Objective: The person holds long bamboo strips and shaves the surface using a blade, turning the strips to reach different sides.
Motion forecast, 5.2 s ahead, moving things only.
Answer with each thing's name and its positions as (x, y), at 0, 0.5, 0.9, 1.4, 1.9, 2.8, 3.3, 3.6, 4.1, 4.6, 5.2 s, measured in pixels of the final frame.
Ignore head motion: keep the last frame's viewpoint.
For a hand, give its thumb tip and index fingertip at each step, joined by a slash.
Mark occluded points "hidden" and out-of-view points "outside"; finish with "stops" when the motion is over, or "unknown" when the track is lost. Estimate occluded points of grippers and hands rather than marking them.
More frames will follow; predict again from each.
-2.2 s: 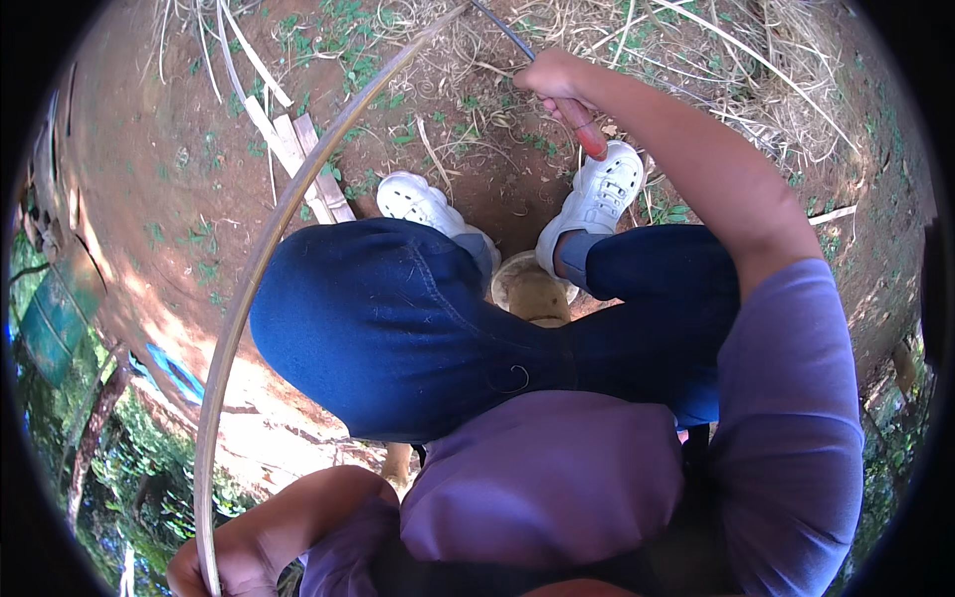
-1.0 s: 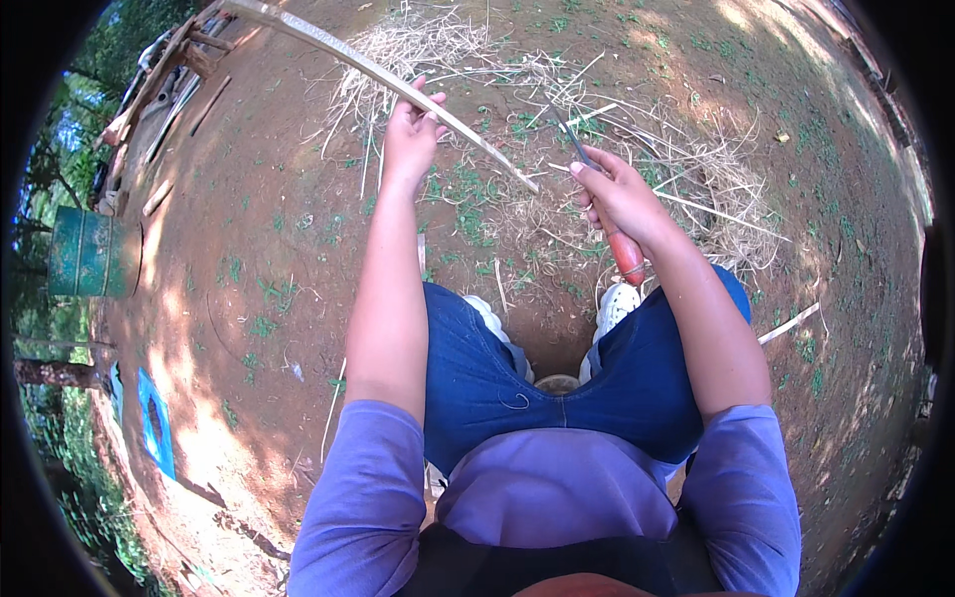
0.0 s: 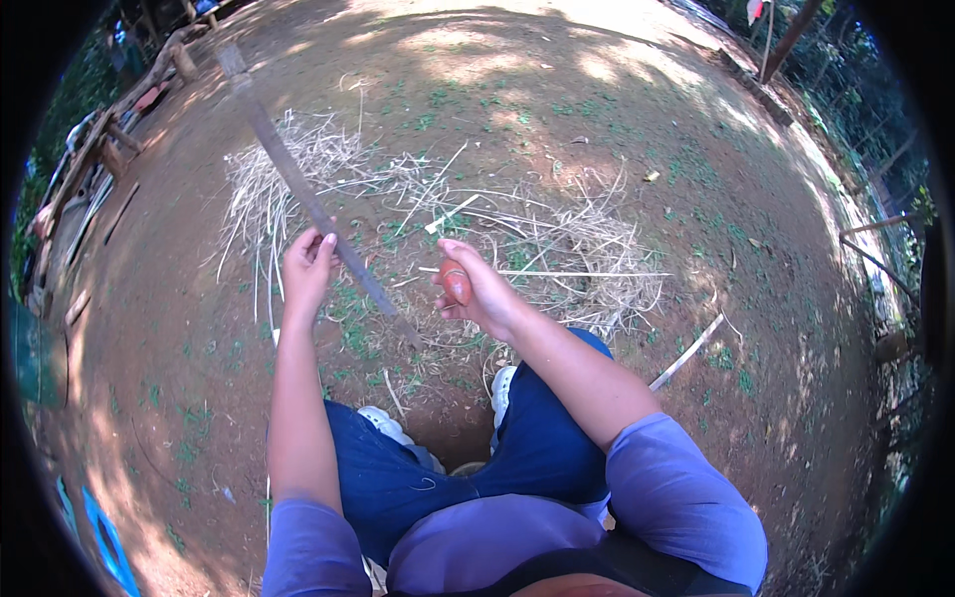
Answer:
long bamboo strip: (303, 191) (304, 199) (298, 204) (303, 204) (293, 212) (308, 195) (309, 271) (300, 287) (305, 292) (290, 276) (259, 244)
knife with red wooden handle: (454, 281) (445, 264) (434, 347) (417, 381) (418, 368) (432, 385) stops
left hand: (332, 237)/(333, 223) (333, 243)/(335, 230) (329, 247)/(331, 236) (331, 247)/(333, 236) (329, 246)/(325, 231) (324, 243)/(322, 214) (325, 255)/(318, 223) (348, 259)/(346, 232) (374, 265)/(382, 244) (382, 272)/(388, 260) (243, 220)/(235, 215)
right hand: (450, 245)/(440, 246) (429, 281)/(438, 265) (434, 362)/(430, 341) (425, 396)/(427, 375) (417, 391)/(425, 379) (431, 409)/(428, 393) stops

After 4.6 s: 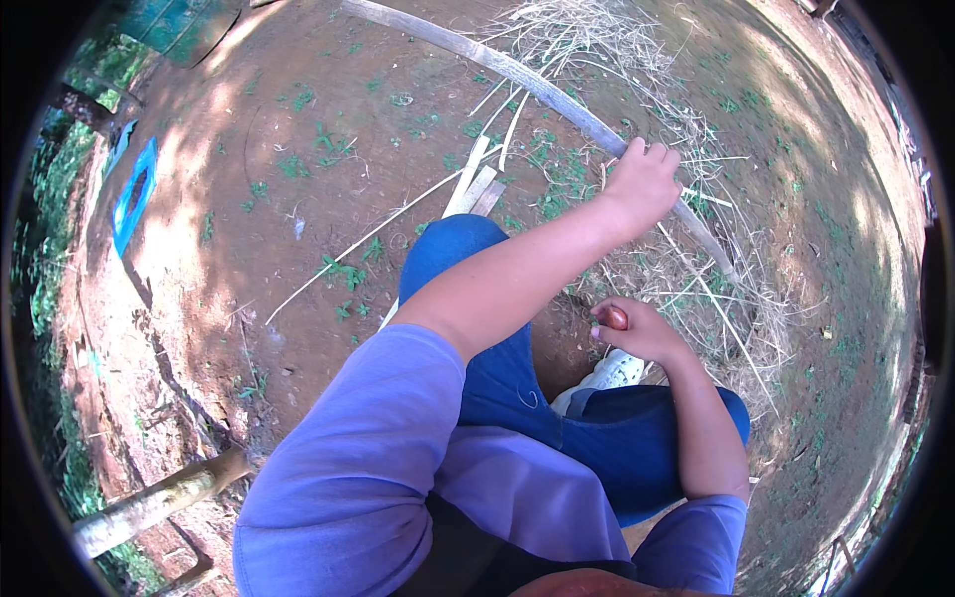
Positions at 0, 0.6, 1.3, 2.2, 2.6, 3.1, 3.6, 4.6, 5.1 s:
long bamboo strip: (575, 112) (602, 64) (585, 53) (593, 55) (618, 60) (646, 86) (587, 65) (612, 138) (596, 130)
knife with red wooden handle: (609, 315) (609, 318) (618, 310) (831, 327) (817, 283) (707, 241) (670, 207) (653, 235) (636, 227)
left hand: (662, 193)/(672, 189) (611, 32)/(599, 20) (557, 24)/(561, 12) (590, 45)/(594, 36) (620, 54)/(625, 46) (651, 106)/(642, 84) unknown
right hand: (594, 334)/(597, 315) (591, 336)/(593, 317) (628, 313)/(635, 322) (833, 299)/(824, 298) (796, 282)/(799, 278) (688, 266)/(700, 237) (651, 257)/(665, 204) (619, 326)/(660, 246) (611, 323)/(657, 242)

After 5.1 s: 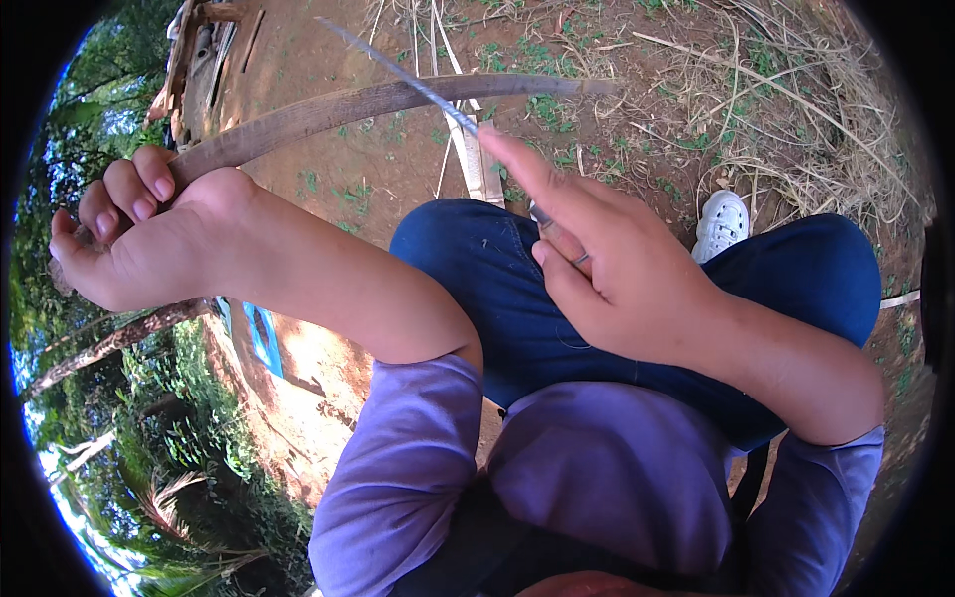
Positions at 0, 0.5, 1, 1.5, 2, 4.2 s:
long bamboo strip: (336, 107) (343, 102) (352, 100) (360, 96) (347, 109) (352, 106)
knife with red wooden handle: (470, 127) (461, 128) (565, 111) (621, 121) (559, 111) (630, 121)
left hand: (64, 237)/(77, 221) (66, 234)/(70, 215) (71, 229)/(78, 210) (82, 218)/(87, 203) (73, 255)/(116, 248) (72, 278)/(112, 245)
right hand: (558, 238)/(501, 120) (570, 223)/(518, 116) (597, 195)/(570, 112) (631, 179)/(613, 116) (591, 189)/(553, 106) (661, 177)/(632, 115)

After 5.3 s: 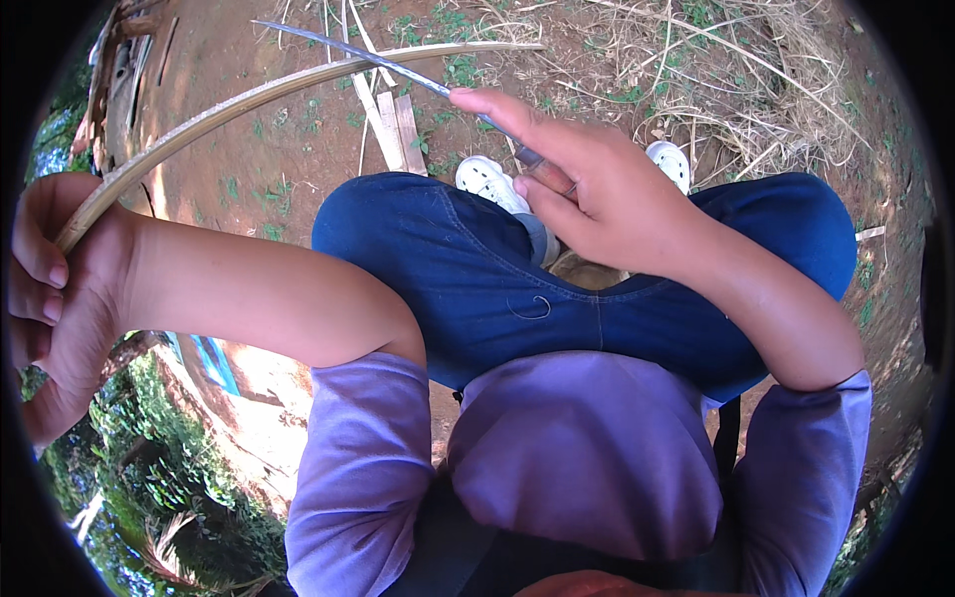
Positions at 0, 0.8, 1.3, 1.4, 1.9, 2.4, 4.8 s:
long bamboo strip: hidden hidden (258, 134) (258, 139) (267, 109) (277, 103) (287, 86)
knife with red wooden handle: (448, 94) (486, 82) (458, 99) (369, 147) (427, 126) (445, 116) (519, 87)
right hand: (542, 174)/(475, 84) (544, 155)/(490, 76) (526, 189)/(463, 110) (497, 205)/(406, 135) (530, 191)/(472, 93) (529, 193)/(465, 109) (563, 142)/(535, 92)

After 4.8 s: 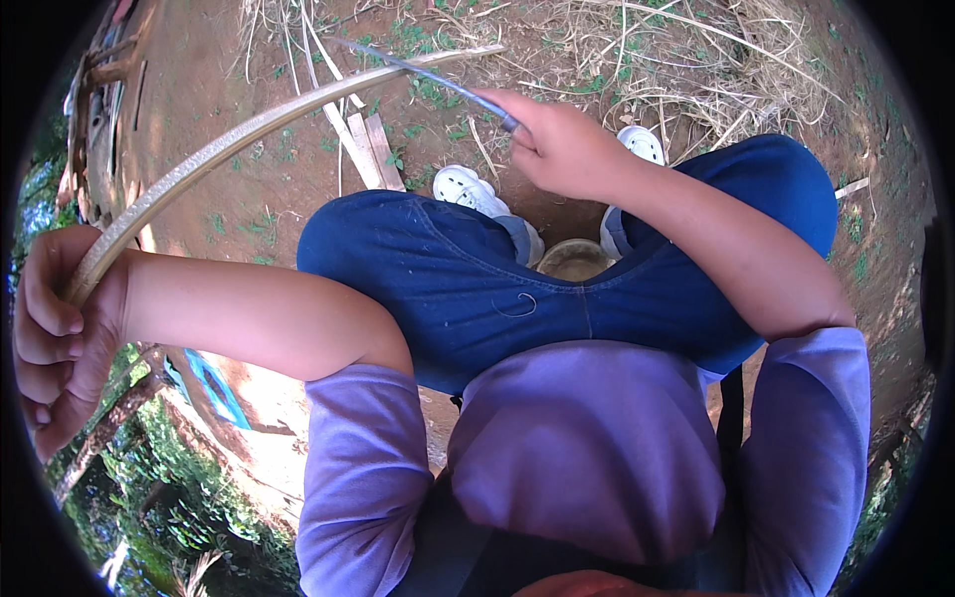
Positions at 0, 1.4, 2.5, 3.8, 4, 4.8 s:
long bamboo strip: (246, 133) (131, 180) (84, 231) (85, 253) stops
knife with red wooden handle: (470, 96) (430, 98) (244, 188) (201, 279) (232, 223) (212, 262)
right hand: (521, 142)/(486, 98) (480, 160)/(455, 91) (422, 298)/(252, 168) (396, 369)/(206, 256) (406, 319)/(244, 206) (402, 366)/(208, 251)

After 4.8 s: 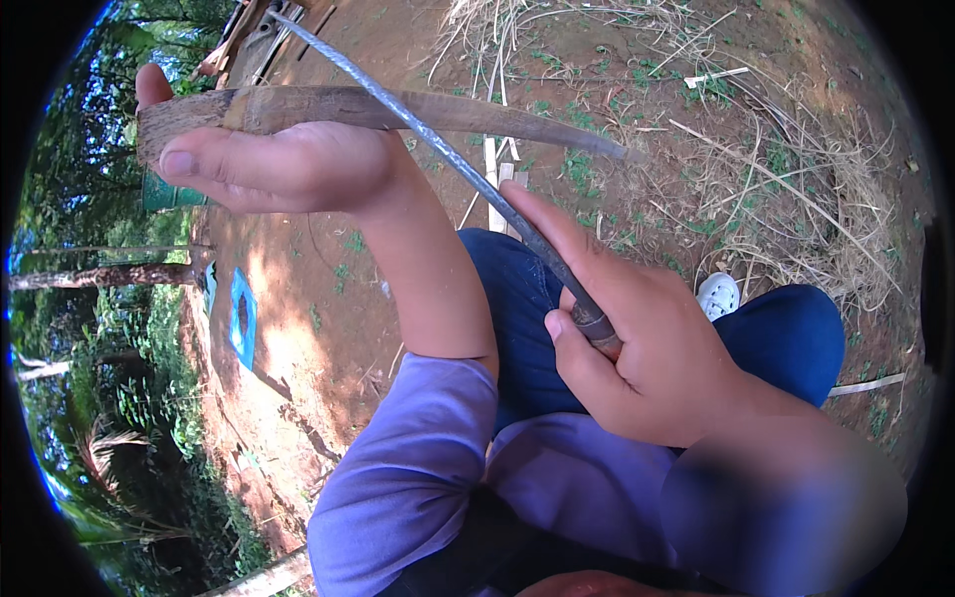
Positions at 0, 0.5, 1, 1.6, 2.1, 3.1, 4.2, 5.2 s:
long bamboo strip: (385, 107) (378, 113) (393, 117) (414, 114) (435, 110) (418, 111) (417, 106) (428, 108)
knife with red wooden handle: (495, 199) (525, 181) (493, 211) (561, 192) (535, 208) (585, 195) (573, 204) (623, 195)
left hand: (151, 171)/(156, 75) (152, 180)/(151, 80) (157, 177)/(158, 80) (147, 192)/(160, 71) (146, 184)/(176, 66) (163, 165)/(188, 87) (174, 144)/(178, 103) (170, 162)/(200, 101)
right hand: (563, 337)/(513, 191) (580, 312)/(539, 181) (579, 318)/(528, 193) (593, 288)/(556, 172) (591, 288)/(561, 188) (603, 265)/(587, 191) (603, 270)/(584, 198) (626, 250)/(619, 205)

